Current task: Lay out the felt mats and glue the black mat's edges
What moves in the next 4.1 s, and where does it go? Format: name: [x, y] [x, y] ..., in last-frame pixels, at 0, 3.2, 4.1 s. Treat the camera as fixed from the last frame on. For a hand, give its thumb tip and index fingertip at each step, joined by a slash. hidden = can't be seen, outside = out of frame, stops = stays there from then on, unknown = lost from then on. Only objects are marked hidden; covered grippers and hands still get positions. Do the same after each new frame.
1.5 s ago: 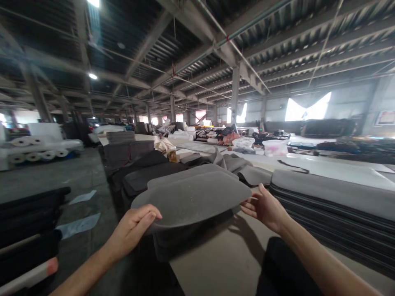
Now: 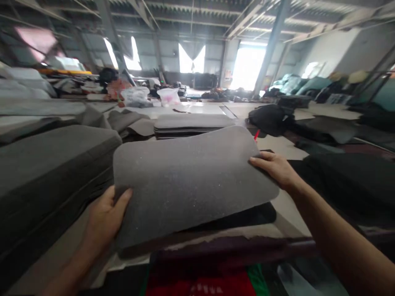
grey felt mat: [194, 183] [214, 196] [210, 196]
right hand: [249, 160]/[249, 162] [237, 180]/[238, 168] [249, 189]/[251, 176]

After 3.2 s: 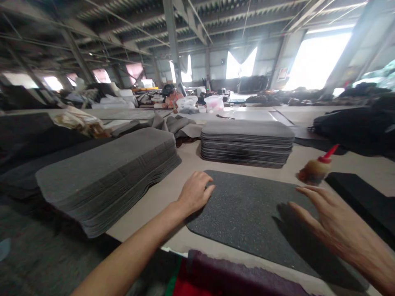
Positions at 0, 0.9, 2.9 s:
grey felt mat: [259, 215] [252, 214] [242, 121]
left hand: [213, 187]/[211, 184] [230, 195]/[225, 180] [207, 127]/[212, 127]
right hand: [295, 206]/[296, 190] [311, 222]/[316, 206] [285, 126]/[274, 125]

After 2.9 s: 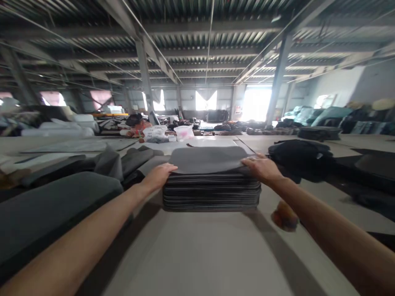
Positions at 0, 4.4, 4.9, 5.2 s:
grey felt mat: [210, 160] [211, 169] stops

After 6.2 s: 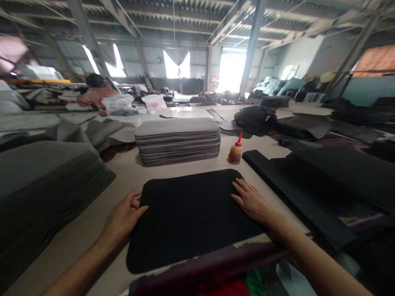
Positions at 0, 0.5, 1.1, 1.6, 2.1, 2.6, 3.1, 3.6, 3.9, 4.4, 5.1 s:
black rounded mat: [194, 216] [195, 212] [196, 208] [200, 206] [204, 214] [201, 208] [202, 208] [204, 208] [199, 207] stops
glue bottle with red nozzle: [235, 153] [235, 153] [236, 151] [235, 152] [189, 197] [157, 219] [155, 223] [152, 201] [157, 179] [158, 171] [161, 180]
left hand: [147, 204]/[142, 194] [156, 206]/[152, 195] [210, 246]/[209, 219] [216, 247]/[211, 219] [218, 246]/[209, 224] [214, 243]/[212, 211] [214, 244]/[211, 214] [218, 247]/[209, 223] [219, 249]/[209, 220] stops
right hand: [233, 195]/[232, 183] [229, 191]/[229, 181] [233, 158]/[239, 152] [230, 159]/[234, 154] [192, 204]/[192, 184] [157, 221]/[155, 206] [154, 224]/[148, 211] [151, 201]/[144, 191] [156, 178]/[152, 170] [157, 170]/[153, 162] [157, 179]/[156, 170]

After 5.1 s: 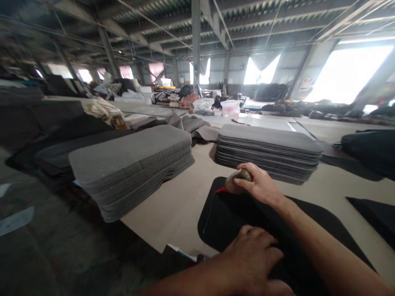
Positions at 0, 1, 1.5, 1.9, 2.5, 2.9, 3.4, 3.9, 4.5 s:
black rounded mat: [275, 232] [276, 234] [271, 232] [269, 228] [268, 230] [267, 228] [268, 229] [266, 229] [286, 239]
glue bottle with red nozzle: [238, 181] [324, 195] [394, 223] outside outside outside outside outside [245, 237]
left hand: outside/[285, 257] [291, 292]/[286, 256] [270, 255]/[272, 240] [274, 258]/[254, 212] [275, 260]/[255, 212] [275, 261]/[254, 213] [268, 243]/[253, 212] [235, 210]/[245, 204] [231, 205]/[245, 206]
right hand: [236, 179]/[236, 170] [324, 189]/[324, 181] [393, 216]/outside outside outside outside outside outside/[356, 271] [249, 238]/[248, 224]

